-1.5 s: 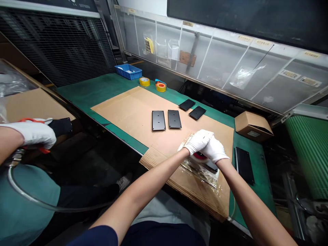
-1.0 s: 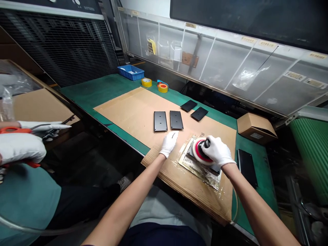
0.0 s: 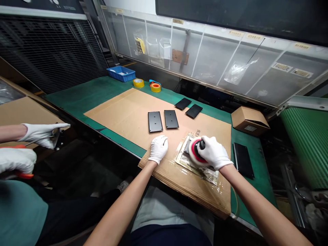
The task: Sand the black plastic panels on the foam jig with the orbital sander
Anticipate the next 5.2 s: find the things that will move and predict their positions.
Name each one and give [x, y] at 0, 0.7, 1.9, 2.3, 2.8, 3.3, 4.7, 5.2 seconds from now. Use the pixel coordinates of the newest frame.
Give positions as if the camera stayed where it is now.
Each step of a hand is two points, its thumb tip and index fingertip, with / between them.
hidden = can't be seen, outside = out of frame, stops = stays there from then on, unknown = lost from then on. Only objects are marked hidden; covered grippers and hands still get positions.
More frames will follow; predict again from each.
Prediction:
orbital sander with red pad: [199, 150] [199, 150] [212, 162] [194, 154] [191, 146] [200, 141] [198, 151] [210, 149]
right hand: [199, 145]/[202, 143] [200, 144]/[203, 142] [213, 157]/[213, 151] [195, 152]/[195, 146] [190, 141]/[192, 140] [198, 136]/[200, 133] [201, 144]/[201, 142] [209, 144]/[210, 141]

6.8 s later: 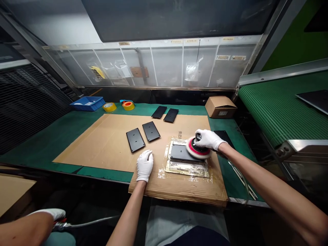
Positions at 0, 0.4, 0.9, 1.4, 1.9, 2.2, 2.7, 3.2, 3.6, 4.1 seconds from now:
orbital sander with red pad: [198, 146] [189, 144] [178, 143] [176, 149] [182, 156] [181, 157] [186, 154] [187, 152] [181, 154] [191, 148]
right hand: [196, 142]/[196, 138] [188, 141]/[187, 136] [175, 141]/[174, 135] [173, 145]/[173, 141] [180, 150]/[181, 147] [179, 152]/[180, 148] [184, 151]/[185, 145] [182, 148]/[185, 144] [178, 147]/[181, 144] [188, 145]/[191, 143]

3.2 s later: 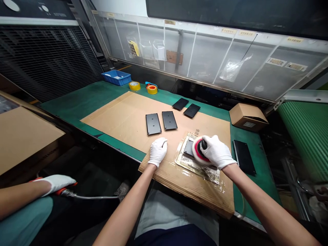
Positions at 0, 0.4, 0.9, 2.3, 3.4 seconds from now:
orbital sander with red pad: [203, 150] [197, 151] [209, 148] [196, 146] [215, 157]
right hand: [200, 146]/[202, 142] [196, 143]/[198, 141] [207, 144]/[209, 143] [194, 140]/[195, 137] [215, 151]/[215, 147]

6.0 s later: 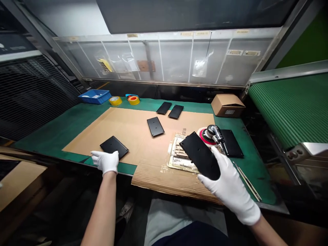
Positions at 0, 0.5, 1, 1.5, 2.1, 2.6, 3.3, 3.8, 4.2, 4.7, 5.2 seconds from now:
orbital sander with red pad: [211, 135] [211, 135] [211, 135] [211, 135] [211, 135] [211, 135] [211, 135] [211, 135] [211, 135] [211, 135] [204, 133]
black plastic panel: [200, 156] [189, 183] [193, 190] [195, 194] [193, 192] [193, 191] [186, 197] [186, 172] [189, 152] [190, 150] [192, 152]
metal utility knife: [248, 182] [248, 182] [236, 181] [208, 189] [206, 196] [207, 194] [250, 170] [236, 178] stops
right hand: [200, 171]/[209, 146] [244, 172]/[248, 166] [242, 192]/[237, 173] [222, 203]/[212, 183] [220, 211]/[209, 192] [221, 208]/[209, 189] [246, 174]/[245, 167] [194, 193]/[191, 161] [195, 162]/[188, 144] [193, 160]/[189, 151] [204, 131]/[207, 126]

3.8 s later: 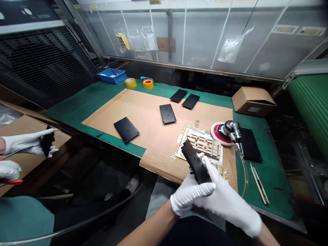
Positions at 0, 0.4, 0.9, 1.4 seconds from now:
orbital sander with red pad: [226, 131] [226, 131] [226, 131] [221, 127]
black plastic panel: [197, 164] [200, 144] [201, 142] [202, 145]
left hand: [212, 182]/[211, 162] [201, 163]/[200, 147] [204, 151]/[201, 138] [195, 143]/[196, 142]
right hand: [203, 187]/[204, 154] [204, 155]/[199, 136] [203, 153]/[199, 143] [221, 125]/[225, 120]

